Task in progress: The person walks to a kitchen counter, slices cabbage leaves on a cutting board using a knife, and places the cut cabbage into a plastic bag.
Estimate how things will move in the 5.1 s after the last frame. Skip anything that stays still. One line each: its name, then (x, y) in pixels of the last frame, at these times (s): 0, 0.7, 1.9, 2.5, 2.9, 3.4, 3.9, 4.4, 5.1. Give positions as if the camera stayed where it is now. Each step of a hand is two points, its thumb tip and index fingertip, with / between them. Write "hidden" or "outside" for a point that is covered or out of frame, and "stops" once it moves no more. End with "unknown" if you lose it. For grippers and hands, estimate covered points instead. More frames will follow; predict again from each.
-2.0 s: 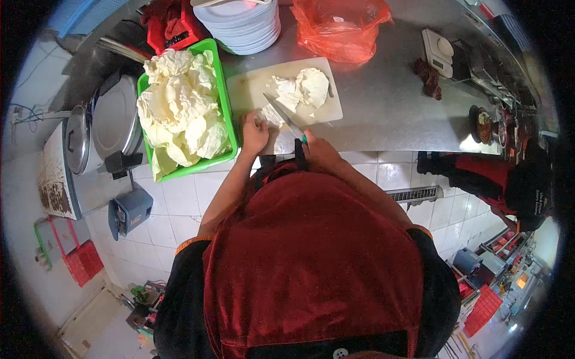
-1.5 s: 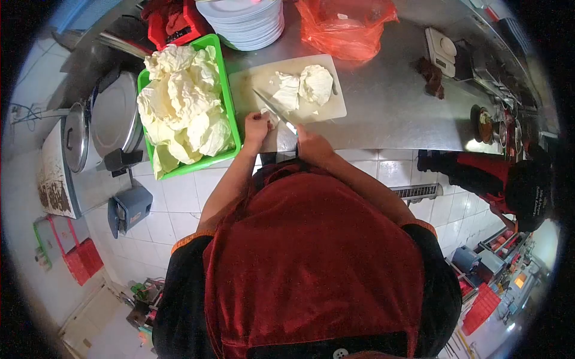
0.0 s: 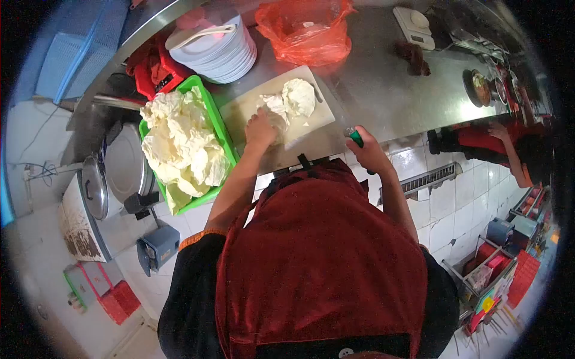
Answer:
green-handled kitchen knife: (341, 115) (349, 122) (342, 115) (325, 114) (302, 107) (299, 103) (296, 98) (298, 102) (302, 103)
cut cabbage leaf piece: (274, 109) (259, 102) hidden hidden hidden hidden hidden hidden hidden
left hand: (274, 125)/(264, 117) (246, 104)/(238, 90) (285, 104)/(290, 88) (299, 112)/(293, 103) (294, 113)/(292, 103) (293, 111)/(292, 106) (293, 114)/(291, 107) (297, 115)/(292, 111) (297, 118)/(292, 114)
right hand: (348, 143)/(352, 134) (358, 148)/(362, 141) (350, 143)/(354, 133) (337, 146)/(339, 135) (319, 132)/(320, 126) (310, 120)/(314, 117) (310, 117)/(313, 114) (319, 124)/(319, 117) (324, 130)/(325, 117)

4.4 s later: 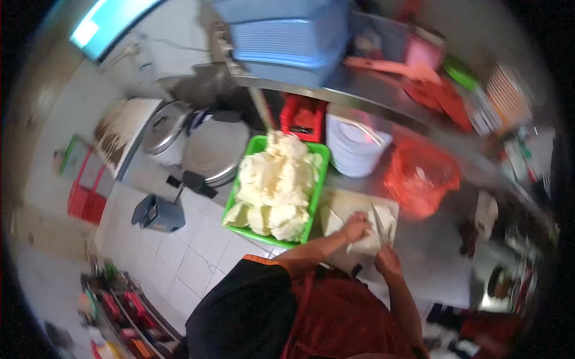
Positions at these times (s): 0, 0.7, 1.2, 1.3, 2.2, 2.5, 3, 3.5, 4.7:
green-handled kitchen knife: (379, 229) (375, 228) (380, 230) (391, 236) (393, 242) (381, 239) (388, 238) (383, 239) (378, 241)
large round cabbage leaf: (381, 224) (380, 230) (380, 217) (377, 217) (377, 215) (372, 220) (374, 223) (372, 226) (399, 183)
left hand: (367, 235)/(367, 230) (367, 237)/(366, 232) (365, 223)/(363, 215) (366, 214)/(363, 200) (376, 210)/(372, 205) (370, 218)/(365, 214) (371, 224)/(370, 219) (374, 226)/(369, 221) (404, 189)/(409, 174)
right hand: (380, 254)/(383, 248) (375, 257)/(382, 249) (383, 256)/(387, 254) (387, 260)/(390, 259) (385, 266)/(388, 266) (375, 260)/(380, 260) (379, 258)/(384, 260) (374, 263)/(381, 263) (376, 258)/(378, 258)

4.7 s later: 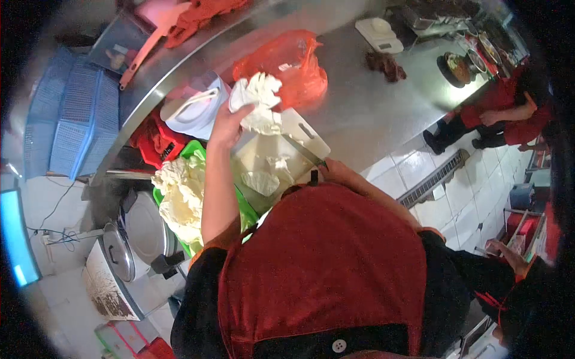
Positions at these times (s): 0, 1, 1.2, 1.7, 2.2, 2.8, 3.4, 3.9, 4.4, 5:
green-handled kitchen knife: (306, 153) (314, 150) (318, 137) (282, 132) (285, 130) (313, 140) (315, 160) (315, 161) (326, 157) (344, 128)
large round cabbage leaf: (257, 101) (280, 67) (280, 67) hidden hidden hidden hidden hidden hidden hidden
small torn cabbage leaf: (280, 168) (280, 168) (283, 170) (278, 146) (273, 165) (277, 148) (284, 157) (260, 138) (276, 65) hidden
left hand: (253, 105)/(248, 89) (277, 110)/(270, 102) (280, 174)/(280, 157) (270, 161)/(256, 146) (264, 167)/(262, 159) (268, 152)/(266, 157) (279, 167)/(276, 171) (258, 144)/(252, 147) (267, 57)/(259, 59) (304, 151)/(298, 142)
right hand: (320, 166)/(324, 163) (325, 165)/(328, 160) (328, 157)/(333, 152) (300, 148)/(301, 134) (305, 141)/(307, 132) (336, 159)/(338, 151) (338, 171)/(341, 163) (332, 174)/(333, 165) (348, 173)/(350, 166) (364, 145)/(363, 138)

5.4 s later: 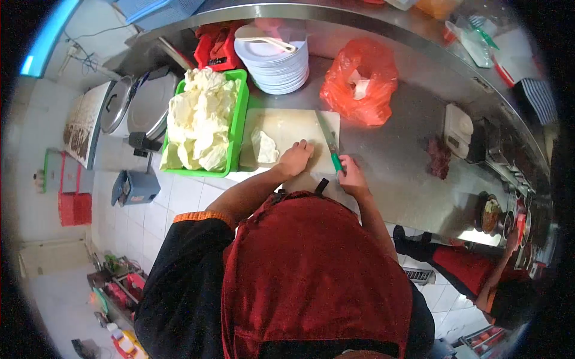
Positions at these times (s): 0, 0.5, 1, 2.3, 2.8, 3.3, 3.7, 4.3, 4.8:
green-handled kitchen knife: (330, 143) (326, 131) (325, 140) (329, 154) (313, 163) (306, 159) (309, 164) (309, 161) (306, 157)
flat triangular cabbage leaf: (264, 147) (264, 147) (264, 147) (284, 146) (281, 143) (287, 144) (291, 146) (295, 148) (297, 147)
left hand: (307, 156)/(307, 150) (219, 130)/(214, 127) (273, 173)/(269, 155) (291, 173)/(293, 152) (281, 150)/(279, 139) (283, 152)/(285, 141) stops
right hand: (340, 169)/(342, 158) (306, 159)/(308, 148) (291, 157)/(288, 145) (329, 185)/(324, 184) (312, 193)/(316, 195) (306, 184)/(316, 181) (319, 190)/(324, 181) (324, 190)/(330, 182) (319, 187)/(323, 181)

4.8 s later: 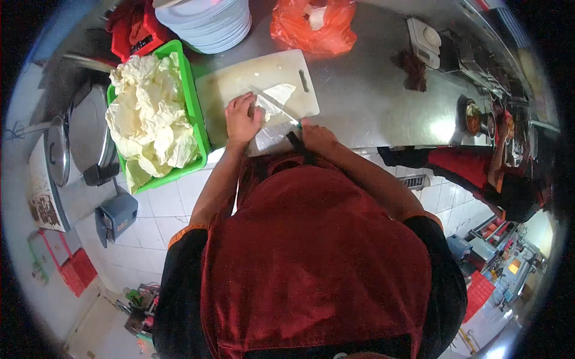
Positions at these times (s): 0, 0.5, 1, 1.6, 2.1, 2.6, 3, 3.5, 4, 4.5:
green-handled kitchen knife: (279, 107) (328, 96) (289, 80) (281, 74) (281, 74) (281, 74) (281, 74) (286, 70) (282, 81) (306, 81)
red plastic bag: (314, 23) (314, 23) (314, 23) (314, 23) (314, 23) (335, 21) (328, 18) stops
flat triangular cabbage leaf: (272, 101) (271, 98) (277, 104) (317, 20) (322, 13) hidden hidden hidden hidden hidden
crinkled cabbage chunk: hidden hidden hidden hidden hidden hidden hidden (114, 134) (94, 133) (236, 91)
left hand: (258, 110)/(255, 97) (262, 102)/(252, 93) (275, 108)/(270, 95) (267, 83)/(253, 66) (283, 122)/(278, 110) (323, 75)/(317, 66) (153, 104)/(122, 100) (123, 129)/(106, 126) (87, 128)/(83, 133) (241, 93)/(234, 79)
right hand: (306, 134)/(308, 126) (332, 122)/(332, 123) (317, 104)/(318, 88) (323, 18)/(319, 15) (342, 23)/(339, 16) (382, 20)/(382, 9) (310, 55)/(318, 36) (305, 97)/(307, 88) (298, 101)/(296, 102) (304, 112)/(305, 111)

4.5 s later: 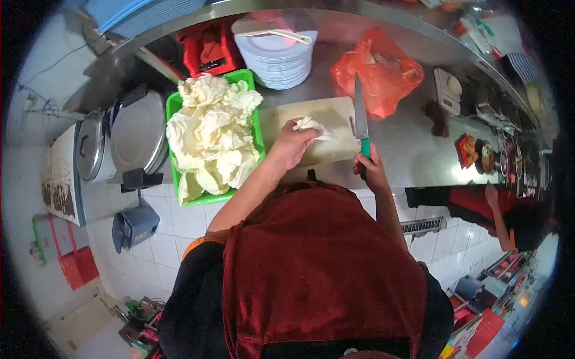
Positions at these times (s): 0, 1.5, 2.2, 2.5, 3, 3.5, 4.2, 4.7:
green-handled kitchen knife: (362, 127) (325, 128) (325, 132) (325, 131) (340, 133) (328, 140) (341, 128) (355, 127)
crinkled cabbage chunk: (312, 128) (315, 125) (317, 126) (316, 126) (315, 130) (318, 135) (325, 136) (331, 132)
left hand: (318, 131)/(309, 117) (309, 130)/(296, 124) (324, 143)/(316, 132) (326, 145)/(316, 133) (311, 131)/(303, 133) (317, 132)/(320, 136) (318, 139)/(320, 141) (325, 136)/(323, 137)
right hand: (360, 153)/(360, 152) (345, 144)/(344, 140) (348, 149)/(348, 142) (348, 147)/(350, 141) (357, 152)/(360, 147) (351, 161)/(352, 155) (360, 148)/(360, 143) (368, 148)/(370, 142)

